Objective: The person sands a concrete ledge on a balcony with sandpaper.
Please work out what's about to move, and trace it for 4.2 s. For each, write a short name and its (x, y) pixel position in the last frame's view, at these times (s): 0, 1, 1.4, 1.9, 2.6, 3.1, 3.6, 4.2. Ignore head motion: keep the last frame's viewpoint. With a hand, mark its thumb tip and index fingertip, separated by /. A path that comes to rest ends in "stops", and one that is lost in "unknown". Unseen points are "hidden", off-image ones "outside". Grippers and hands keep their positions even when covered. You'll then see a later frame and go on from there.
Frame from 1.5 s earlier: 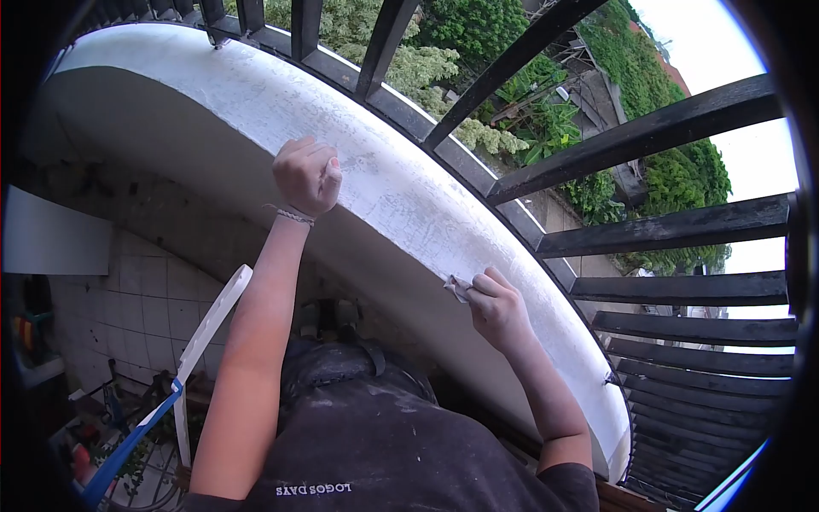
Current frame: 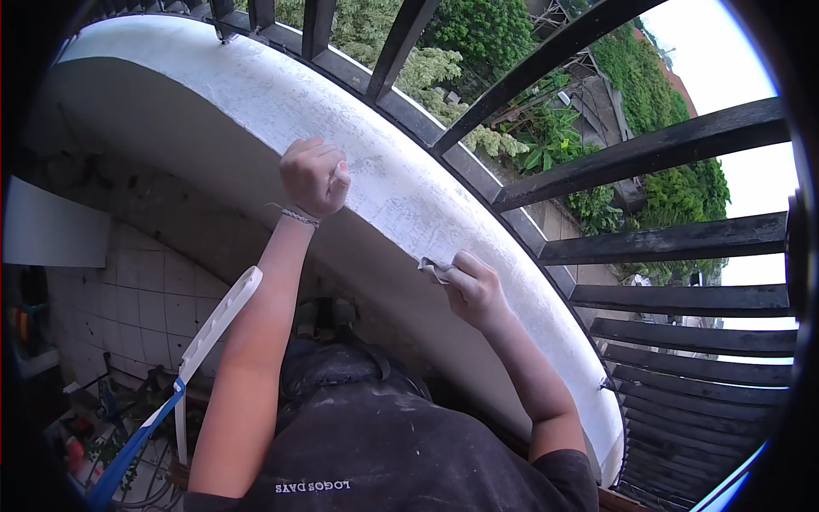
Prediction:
folded piece of sandpaper: (433, 269) (433, 280) (496, 297) (514, 363) (493, 332) (463, 296) (459, 293) (451, 285)
left hand: (347, 165)/(338, 169) (347, 171)/(337, 172) (348, 165)/(337, 169) (455, 242)/(450, 189) (402, 257)/(428, 227) (365, 172)/(349, 127) (370, 163)/(344, 119) (370, 162)/(350, 118)
right hand: (449, 281)/(444, 278) (447, 290)/(443, 290) (482, 300)/(492, 294) (501, 362)/(516, 351) (494, 342)/(492, 333) (470, 307)/(471, 304) (468, 307)/(462, 296) (462, 301)/(450, 286)

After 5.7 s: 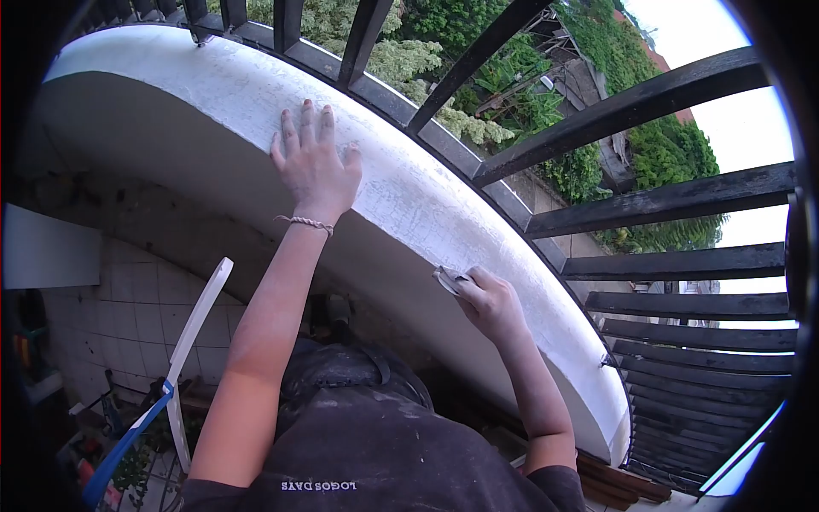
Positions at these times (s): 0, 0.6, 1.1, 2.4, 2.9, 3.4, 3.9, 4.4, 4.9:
folded piece of sandpaper: (447, 279) (445, 271) (451, 270) (395, 240) (434, 260) (348, 258) (296, 298) (225, 458) (178, 414)
right hand: (459, 294)/(453, 284) (458, 286)/(454, 276) (462, 283)/(460, 277) (413, 256)/(404, 247) (429, 268)/(422, 254) (361, 271)/(351, 263) (298, 301)/(284, 292) (230, 455)/(222, 464) (183, 416)/(176, 417)

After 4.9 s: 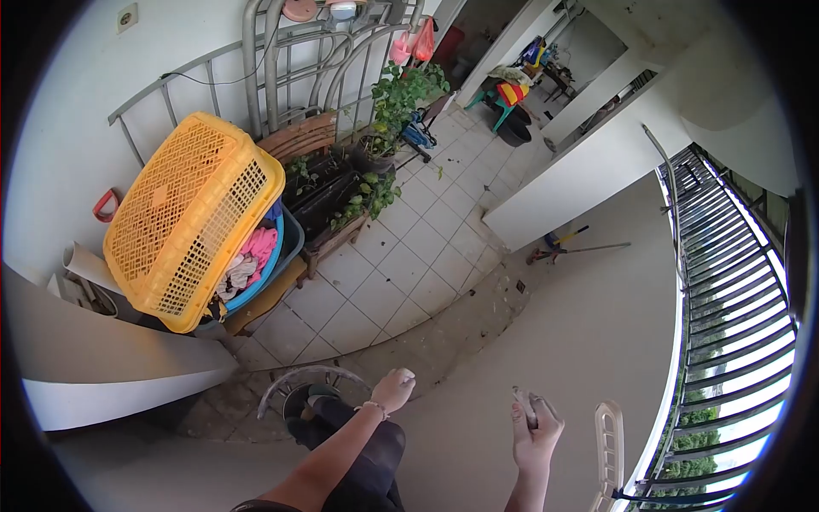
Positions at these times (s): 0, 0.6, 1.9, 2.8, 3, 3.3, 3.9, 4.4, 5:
folded piece of sandpaper: (525, 404) (505, 437) outside outside outside outside outside outside outside
left hand: (412, 380)/(412, 377) (470, 417)/(462, 419) outside outside outside outside stops
right hand: (516, 404)/(520, 393) (498, 436)/(501, 428) outside outside outside outside outside outside outside

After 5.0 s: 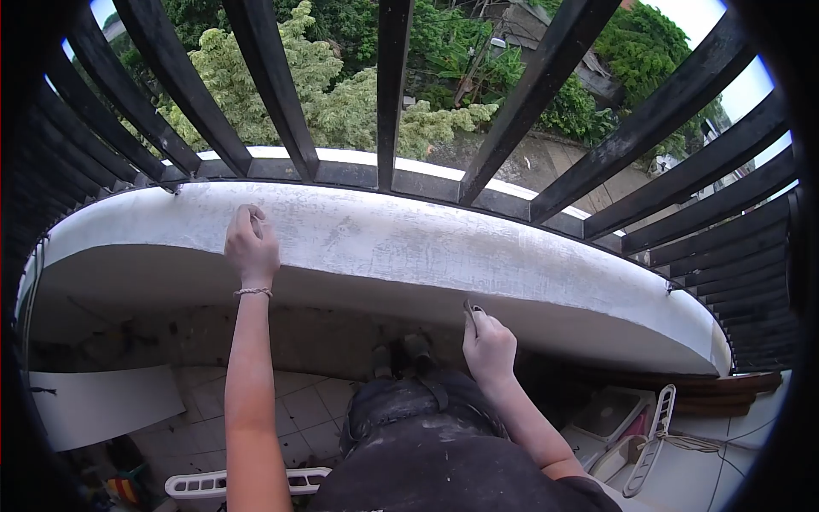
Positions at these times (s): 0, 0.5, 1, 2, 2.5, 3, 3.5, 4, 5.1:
folded piece of sandpaper: (471, 314) (376, 290) (376, 285) (466, 288) (493, 297) (504, 297) (512, 314) (503, 328) (299, 287)
left hand: (262, 219)/(260, 216) (261, 221)/(261, 218) (264, 221)/(263, 220) (266, 224)/(269, 221) (447, 264)/(459, 238) (460, 266)/(470, 228) (356, 258)/(349, 235) (437, 229)/(409, 194) (168, 227)/(146, 237)
right hand: (468, 318)/(470, 312) (372, 307)/(375, 289) (381, 297)/(383, 271) (463, 299)/(469, 284) (488, 306)/(495, 289) (499, 301)/(504, 287) (509, 315)/(507, 311) (499, 329)/(494, 314) (312, 300)/(294, 285)

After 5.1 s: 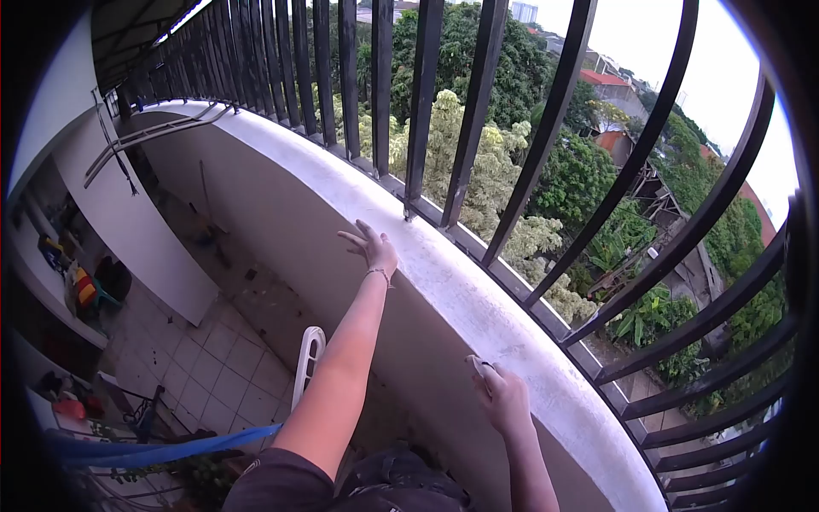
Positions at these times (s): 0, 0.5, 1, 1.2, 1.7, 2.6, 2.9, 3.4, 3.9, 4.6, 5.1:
folded piece of sandpaper: (477, 366) (436, 305) (434, 303) (441, 310) (427, 297) (422, 295) (423, 300) (422, 301) (423, 285) (395, 251) (403, 265)
right hand: (478, 380)/(475, 363) (439, 318)/(438, 312) (442, 318)/(439, 312) (448, 322)/(443, 315) (436, 309)/(431, 301) (433, 306)/(428, 299) (436, 308)/(434, 307) (436, 314)/(430, 301) (428, 300)/(426, 290) (399, 263)/(402, 263) (405, 273)/(409, 274)

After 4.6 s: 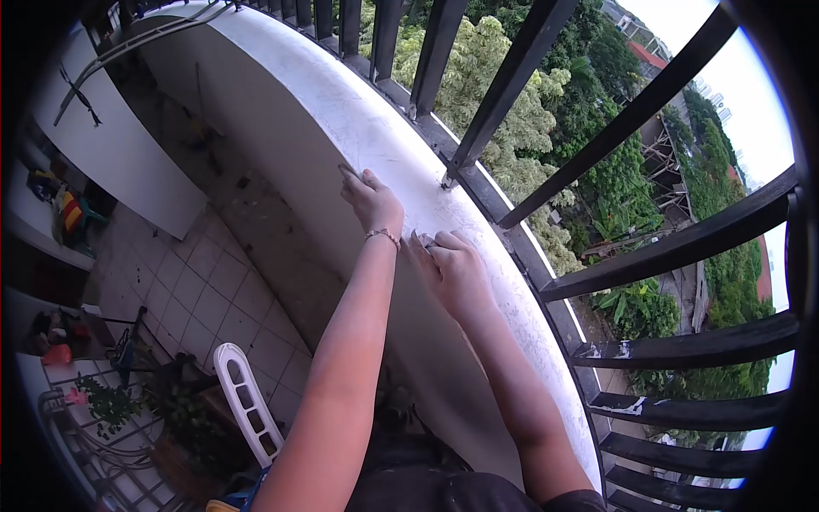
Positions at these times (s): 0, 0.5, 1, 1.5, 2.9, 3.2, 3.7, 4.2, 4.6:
folded piece of sandpaper: (424, 243) (433, 269) (437, 273) (412, 242) (411, 235) (398, 217) (399, 213) (402, 220) (400, 211)
left hand: (363, 169)/(339, 168) (363, 169)/(339, 167) (362, 173)/(337, 170) (363, 171)/(340, 168) (342, 146)/(323, 146) stops
right hand: (426, 262)/(430, 263) (434, 284)/(439, 285) (434, 288)/(440, 292) (422, 264)/(426, 267) (414, 249)/(429, 267) (402, 232)/(417, 248) (397, 227)/(411, 243) (405, 233)/(416, 243) (397, 223)/(406, 225)

